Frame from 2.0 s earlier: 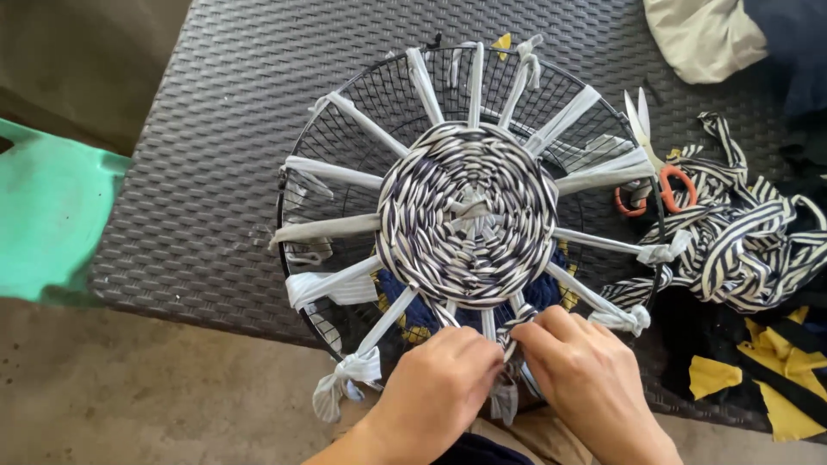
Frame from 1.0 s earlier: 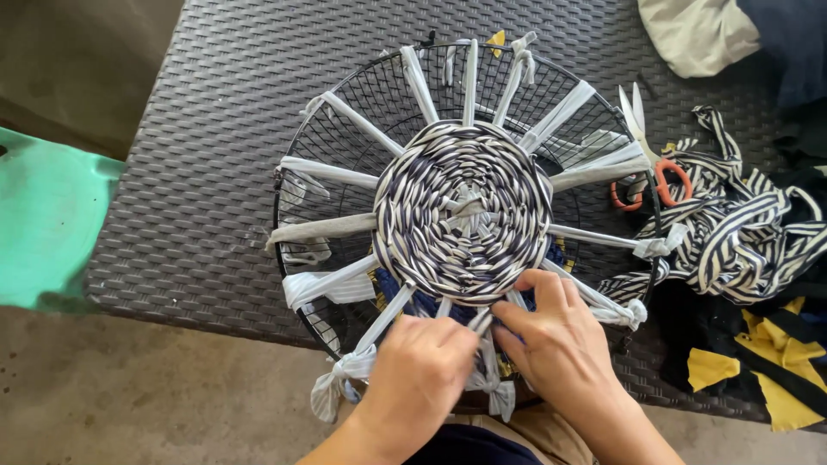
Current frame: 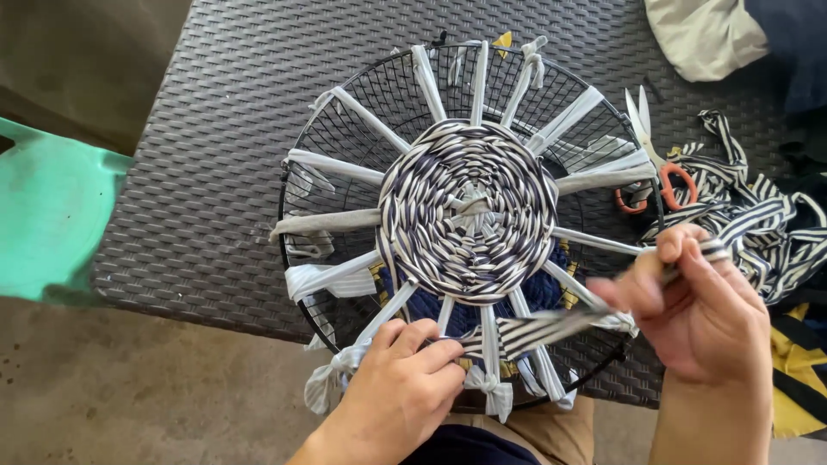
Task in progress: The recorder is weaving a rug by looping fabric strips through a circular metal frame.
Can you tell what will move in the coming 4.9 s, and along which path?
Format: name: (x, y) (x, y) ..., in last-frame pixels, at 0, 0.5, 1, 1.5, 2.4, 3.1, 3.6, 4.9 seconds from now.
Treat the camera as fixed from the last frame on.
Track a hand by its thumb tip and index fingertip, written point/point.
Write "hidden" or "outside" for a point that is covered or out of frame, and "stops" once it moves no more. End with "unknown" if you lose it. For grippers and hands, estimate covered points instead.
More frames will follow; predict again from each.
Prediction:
round wire frame with woven rug: (469, 211) (471, 215) (464, 218) (451, 215) (450, 212) (451, 217) (475, 214) (474, 206)
short black-and-white striped fabric strip: (549, 329) (545, 306) (509, 310) (522, 308) (462, 305) (541, 273) (531, 305) (538, 292)
left hand: (456, 393)/(456, 379) (461, 398)/(441, 388) (415, 372)/(394, 367) (441, 314)/(427, 293) (457, 338)/(471, 320) (439, 357)/(450, 331) (375, 295)/(396, 281) (470, 370)/(489, 348)
right hand: (679, 245)/(664, 250) (575, 274)/(617, 218) (527, 313)/(538, 313) (560, 323)/(566, 306) (498, 337)/(501, 321) (559, 278)/(555, 263) (572, 312)/(581, 311) (564, 304)/(554, 278)

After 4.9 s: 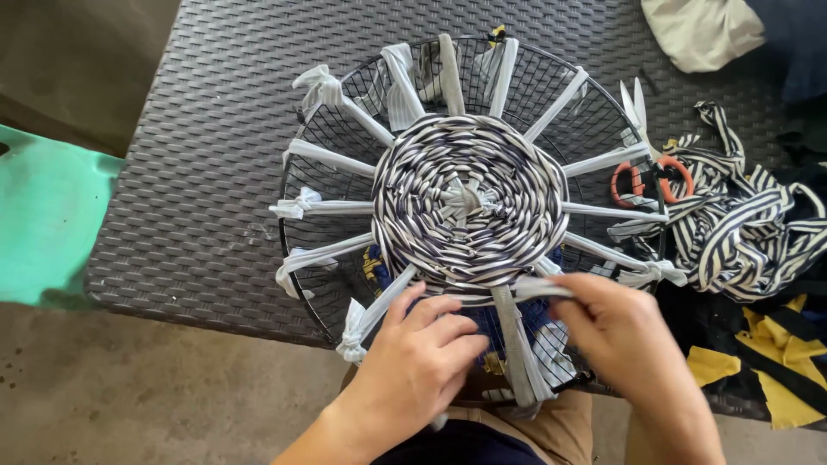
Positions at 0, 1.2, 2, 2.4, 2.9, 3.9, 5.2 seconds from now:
short black-and-white striped fabric strip: (532, 289) (510, 307) (497, 301) (500, 288) (535, 290) (527, 294) (527, 294)
long black-and-white striped fabric strip: (737, 229) (737, 229) (737, 229) (737, 229) (737, 229) (737, 229) (388, 232)
left hand: (467, 368)/(484, 346) (392, 340)/(382, 329) (476, 299)/(476, 293) (483, 307)/(482, 302) (434, 319)/(439, 287) (439, 300)/(427, 275) (180, 248)/(201, 255)
right hand: (559, 300)/(549, 275) (558, 327)/(571, 320) (548, 326)/(539, 310) (496, 324)/(494, 295) (556, 276)/(553, 274) (670, 237)/(673, 223) (685, 281)/(686, 277)

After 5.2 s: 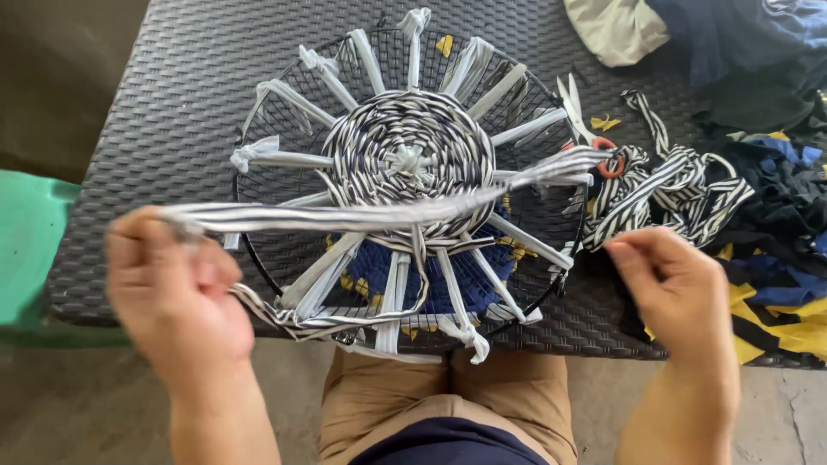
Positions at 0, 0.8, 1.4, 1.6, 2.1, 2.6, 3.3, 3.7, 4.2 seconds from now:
orange-handled scissors: (581, 133) (581, 133) (581, 133) (581, 133) (581, 133) (581, 133) (581, 133) (598, 144) (654, 122)
long black-and-white striped fabric strip: (349, 217) (441, 282) (421, 267) (347, 232) (444, 296) (306, 262) (336, 277) (367, 272) (380, 258)
left hand: (147, 225)/(167, 232) (393, 342)/(381, 329) (358, 280)/(364, 278) (130, 232)/(172, 255) (442, 303)/(420, 231) (209, 228)/(224, 241) (321, 335)/(300, 338) (402, 262)/(361, 260) (386, 251)/(390, 245)
right hand: (615, 244)/(616, 241) (467, 314)/(461, 234) (502, 272)/(515, 233) (562, 252)/(556, 234) (476, 303)/(474, 271) (594, 233)/(584, 231) (591, 192)/(597, 187) (625, 174)/(621, 171) (642, 158)/(634, 169)

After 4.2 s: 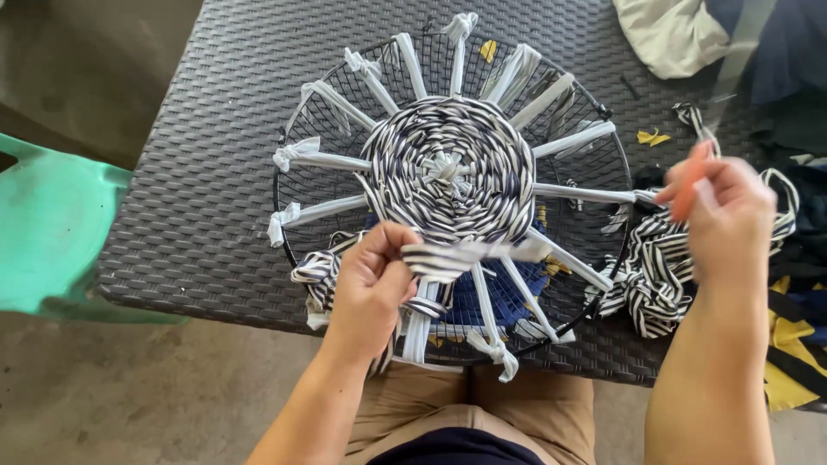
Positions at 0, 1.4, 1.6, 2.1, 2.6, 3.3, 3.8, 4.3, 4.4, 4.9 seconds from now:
orange-handled scissors: (708, 136) (638, 252) (664, 266) (607, 250) (571, 229) (573, 235) (590, 239) (597, 245) (598, 244) (577, 255)
long black-and-white striped fabric strip: (407, 265) (355, 272) stops
left hand: (413, 257)/(418, 253) (503, 268)/(500, 268) (491, 273)/(487, 277) (500, 260)/(503, 254) (503, 279)/(503, 266) (506, 267)/(512, 260) (516, 288)/(510, 280) (513, 275)/(513, 264) (511, 272)/(512, 263) (506, 271)/(507, 255)
right hand: (687, 169)/(677, 180) (539, 273)/(553, 249) (547, 265)/(565, 241) (532, 267)/(545, 242) (524, 275)/(536, 248) (525, 266)/(539, 244) (532, 260)/(546, 238) (530, 269)/(547, 242) stops

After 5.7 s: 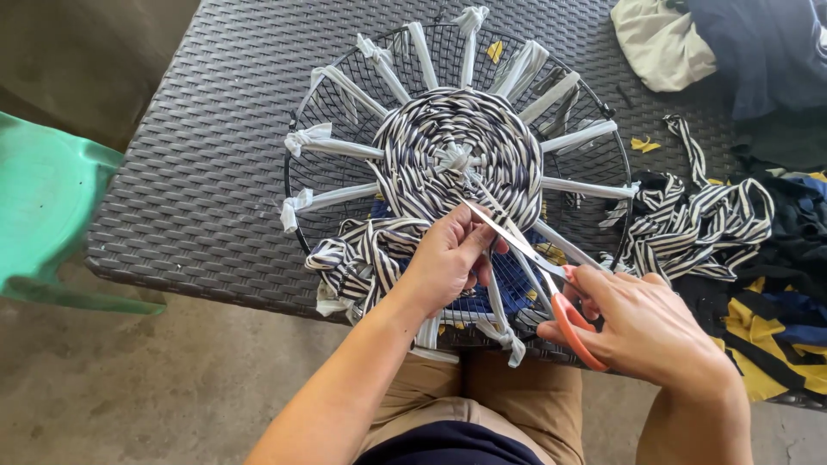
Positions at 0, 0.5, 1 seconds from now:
right hand: (535, 331)/(573, 299) (544, 335)/(585, 310) (553, 327)/(588, 319)

